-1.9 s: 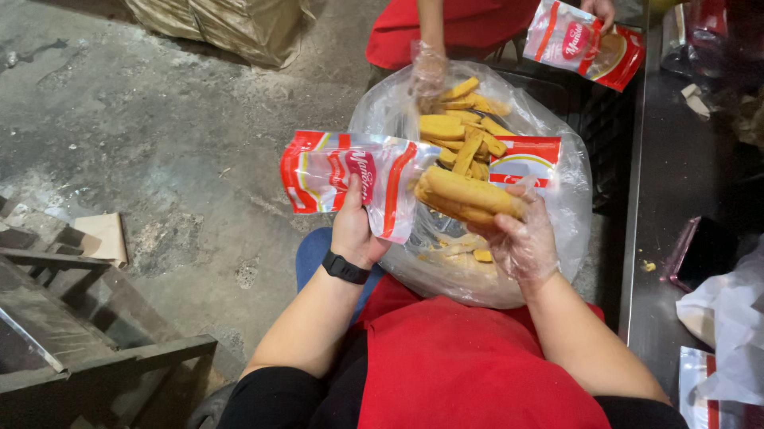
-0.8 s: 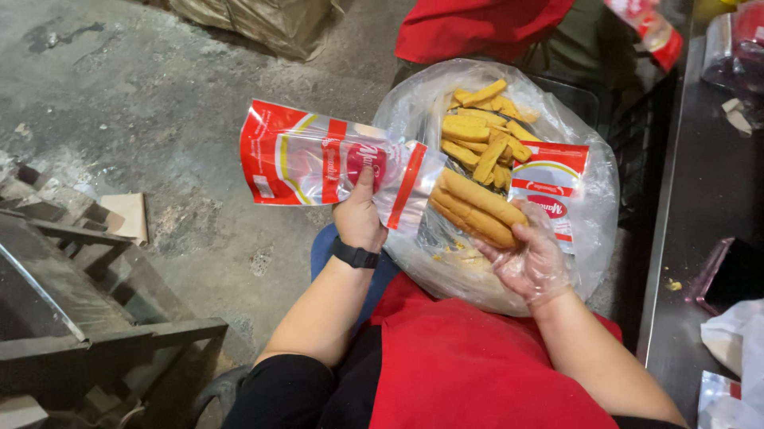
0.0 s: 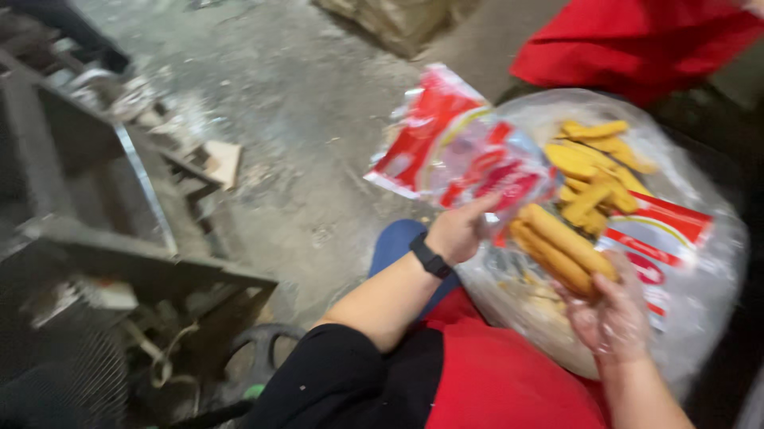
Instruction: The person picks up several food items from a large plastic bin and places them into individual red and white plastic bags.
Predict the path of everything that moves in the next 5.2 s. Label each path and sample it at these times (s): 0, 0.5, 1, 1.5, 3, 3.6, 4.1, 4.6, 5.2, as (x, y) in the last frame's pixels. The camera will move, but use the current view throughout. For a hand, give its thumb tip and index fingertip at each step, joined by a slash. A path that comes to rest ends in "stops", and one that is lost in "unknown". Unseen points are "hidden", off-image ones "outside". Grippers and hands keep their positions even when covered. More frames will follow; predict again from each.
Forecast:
red and white plastic pouch: (460, 153) (460, 175) (430, 173) (431, 181) (459, 181) (481, 181) (493, 187) (494, 192) (494, 186)
bunch of yellow biscuit sticks: (563, 250) (582, 248) (572, 244) (564, 241) (535, 239) (525, 240) (523, 228) (512, 224) (506, 201)
left hand: (494, 197)/(511, 187) (491, 208)/(494, 186) (469, 185)/(487, 178) (474, 190)/(478, 172) (520, 242)/(528, 220) (530, 246)/(535, 229) (543, 255)/(552, 244) (533, 249)/(538, 230) (513, 237)/(521, 220)
right hand: (596, 276)/(603, 253) (616, 282)/(622, 266) (618, 274)/(615, 246) (606, 266)/(602, 242) (564, 262)/(568, 238) (567, 256)/(568, 235) (564, 275)/(573, 252) (545, 271)/(549, 244) (555, 270)/(551, 252)

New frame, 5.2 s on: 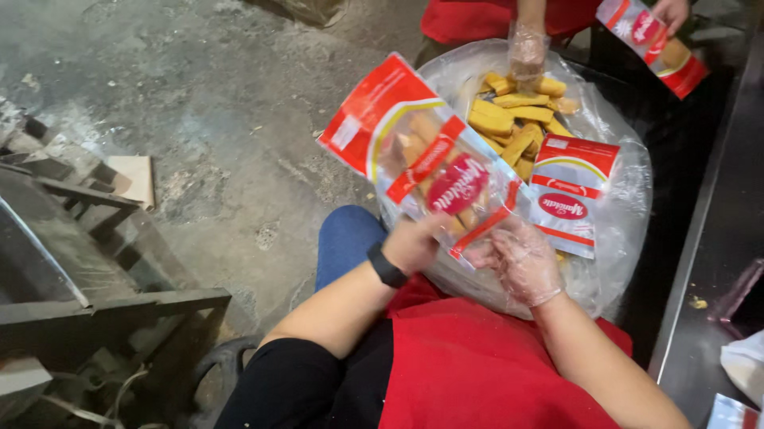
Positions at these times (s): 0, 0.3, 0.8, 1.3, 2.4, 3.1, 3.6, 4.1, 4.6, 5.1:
red and white plastic pouch: (424, 161) (421, 163) (434, 174) (438, 186) (443, 168) (399, 179) (394, 206) (399, 206) (396, 199) (383, 187)
bunch of yellow biscuit sticks: (439, 173) (433, 181) (451, 195) (445, 194) (429, 161) (384, 169) (380, 196) (384, 194) (381, 186) (364, 179)
small bunch of yellow biscuit sticks: hidden hidden hidden hidden hidden hidden hidden (525, 106) (502, 119) (505, 210)
left hand: (450, 213)/(454, 193) (436, 187)/(437, 161) (460, 207)/(458, 180) (434, 208)/(464, 179) (448, 195)/(447, 164) (387, 185)/(400, 169) (383, 207)/(391, 197) (388, 204)/(396, 195) (386, 198)/(394, 188) (368, 183)/(380, 172)
right hand: (495, 235)/(490, 217) (484, 250)/(485, 205) (462, 252)/(488, 200) (473, 252)/(478, 196) (477, 243)/(478, 209) (466, 246)/(454, 224) (551, 143)/(552, 109) (541, 118)/(551, 104) (512, 141)/(519, 117) (520, 233)/(532, 214)

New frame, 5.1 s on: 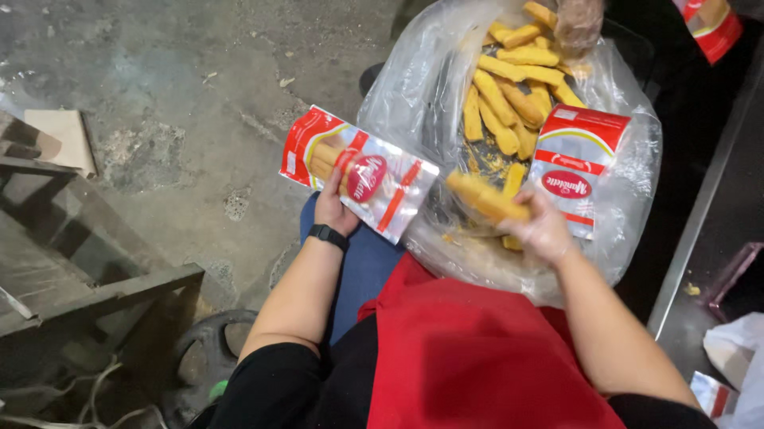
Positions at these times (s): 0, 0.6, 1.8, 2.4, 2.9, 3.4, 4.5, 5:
red and white plastic pouch: (356, 173) (436, 195) (475, 249) (476, 239) (466, 313) (486, 290) (473, 302) (476, 313)
bunch of yellow biscuit sticks: (334, 163) (418, 193) (452, 227) (451, 220) hidden hidden hidden hidden
small bunch of yellow biscuit sticks: (487, 199) (513, 236) (493, 217) (485, 206) hidden hidden hidden hidden
left hand: (338, 168)/(352, 155) (421, 231)/(430, 193) (466, 267)/(472, 222) (462, 257)/(469, 226) (456, 315)/(477, 271) (449, 299)/(450, 285) (447, 290)/(453, 285) (456, 302)/(461, 296)
right hand: (501, 225)/(515, 204) (558, 266)/(542, 232) (580, 335)/(532, 280) (567, 280)/(527, 257) (485, 331)/(485, 316) (544, 305)/(563, 258) (506, 324)/(498, 304) (502, 330)/(498, 313)

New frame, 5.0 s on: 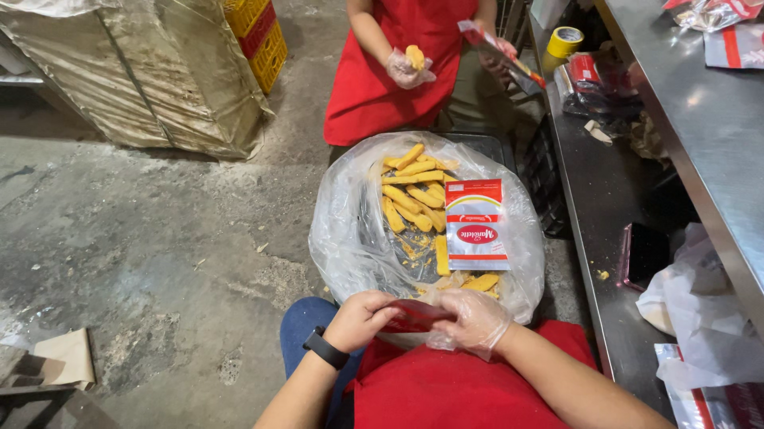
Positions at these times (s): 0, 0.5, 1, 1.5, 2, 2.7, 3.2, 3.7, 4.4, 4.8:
red and white plastic pouch: (415, 317) (418, 321) (419, 324) (416, 330) (396, 310) (736, 181) hidden hidden hidden hidden
red and white plastic pouch: (476, 224) (476, 224) (476, 224) (476, 224) (476, 224) (476, 224) (471, 217) (455, 234) (406, 262) (372, 272)
left hand: (396, 312)/(400, 308) (405, 318)/(407, 314) (413, 323)/(411, 320) (413, 317)/(411, 316) (371, 285)/(372, 285) (329, 274)/(329, 271) (343, 279)/(340, 273) (374, 286)/(372, 270) (392, 291)/(392, 293) (418, 310)/(408, 312)
right hand: (440, 323)/(432, 311) (441, 324)/(428, 314) (434, 328)/(427, 319) (416, 323)/(420, 316) (416, 319)/(421, 314) (691, 209)/(670, 188) (485, 264)/(484, 249) (445, 265)/(418, 250) (403, 294)/(409, 283) (410, 294)/(407, 302)

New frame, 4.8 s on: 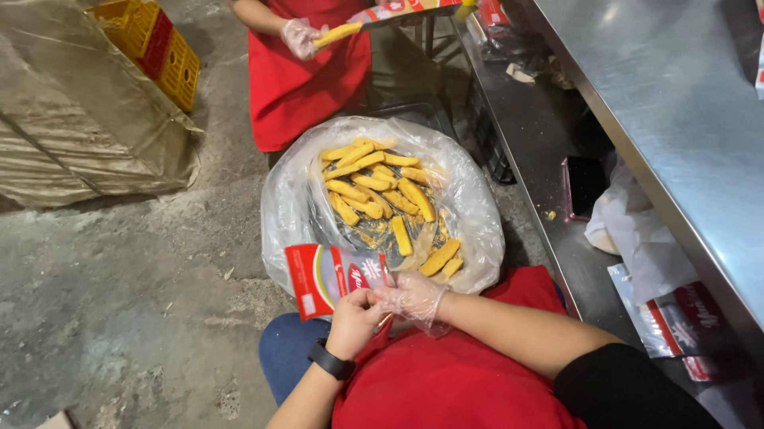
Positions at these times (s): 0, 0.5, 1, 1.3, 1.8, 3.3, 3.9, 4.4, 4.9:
red and white plastic pouch: (337, 280) (347, 279) (360, 265) (352, 277) (311, 282) (267, 299) (341, 262) (331, 285) (346, 276)
red and white plastic pouch: (668, 316) (668, 316) (668, 316) (668, 316) (636, 298) (313, 220) (314, 240) stops
left hand: (390, 304)/(381, 308) (383, 299)/(383, 305) (390, 311)/(386, 319) (346, 316)/(346, 326) (304, 326)/(310, 327) (243, 343)/(250, 333) (368, 304)/(363, 300) (377, 300)/(376, 297) (365, 303)/(359, 311)
right hand: (378, 291)/(378, 299) (382, 306)/(376, 299) (409, 272)/(409, 271) (430, 304)/(425, 282) (614, 314)/(659, 294) (369, 260)/(352, 229) (366, 301)/(370, 274) (378, 300)/(376, 291) (406, 276)/(412, 270)

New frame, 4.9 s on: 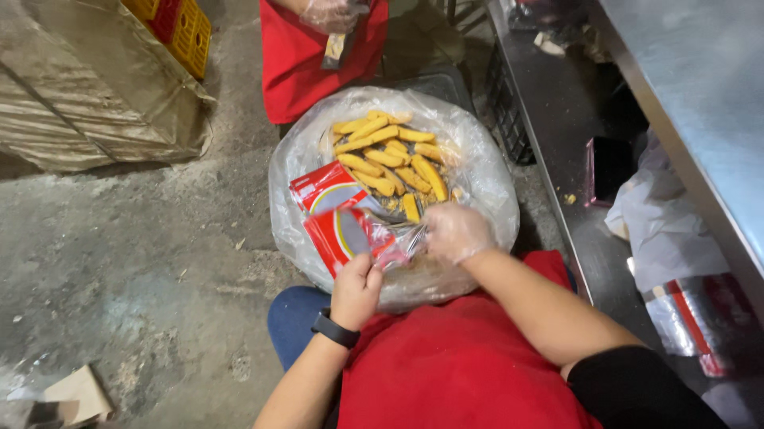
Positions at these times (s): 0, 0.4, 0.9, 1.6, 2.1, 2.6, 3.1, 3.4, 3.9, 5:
red and white plastic pouch: (358, 242) (346, 249) (364, 262) (375, 239) (367, 243) (374, 240) (380, 241) (381, 243) (381, 250) (380, 234)
left hand: (376, 269)/(370, 277) (377, 265)/(373, 268) (403, 287)/(398, 278) (324, 259)/(318, 264) (321, 261)/(307, 279) (312, 254)/(303, 247) (308, 252)/(313, 256) (316, 253)/(316, 260) (311, 258)/(314, 264) (315, 263)/(314, 263)
right hand: (418, 244)/(424, 238) (375, 287)/(373, 258) (385, 285)/(393, 262) (431, 229)/(428, 233) (426, 234)/(420, 239) (438, 226)/(426, 226) (442, 228)/(432, 222) (442, 233)/(430, 235) (442, 232)/(431, 235) (448, 220)/(434, 224)

